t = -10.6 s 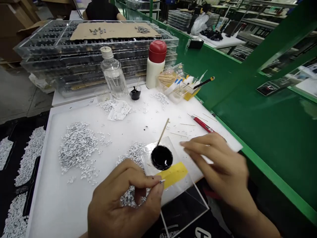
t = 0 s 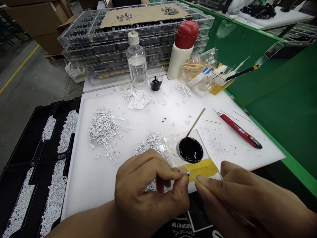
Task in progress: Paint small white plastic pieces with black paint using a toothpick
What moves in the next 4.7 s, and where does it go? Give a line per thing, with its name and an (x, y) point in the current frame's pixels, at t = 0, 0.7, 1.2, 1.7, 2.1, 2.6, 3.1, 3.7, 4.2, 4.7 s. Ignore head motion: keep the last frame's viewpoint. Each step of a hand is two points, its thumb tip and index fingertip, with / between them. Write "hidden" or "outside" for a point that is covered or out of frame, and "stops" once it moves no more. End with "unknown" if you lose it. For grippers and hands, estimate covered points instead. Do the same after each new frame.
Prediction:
thin wooden toothpick applicator: hidden hidden hidden hidden (231, 152) (263, 138) (245, 147) (226, 158) (245, 165) (239, 185)
left hand: (181, 169)/(179, 183) (179, 168)/(180, 181) (177, 169)/(183, 180) (175, 168)/(185, 176) (175, 167)/(187, 175) (177, 167)/(182, 178) (176, 166)/(178, 178) stops

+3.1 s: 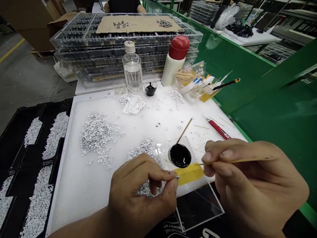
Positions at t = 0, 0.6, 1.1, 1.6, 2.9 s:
thin wooden toothpick applicator: (224, 154) (209, 163) (223, 169) (218, 187) (209, 187)

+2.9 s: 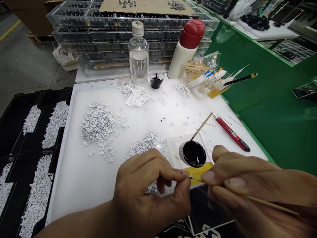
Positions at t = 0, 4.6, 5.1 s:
thin wooden toothpick applicator: (245, 196) hidden (239, 155)
small white plastic piece: hidden (116, 179) (126, 180)
left hand: (181, 172)/(180, 185) (114, 183)/(117, 181) (123, 184)/(127, 184)

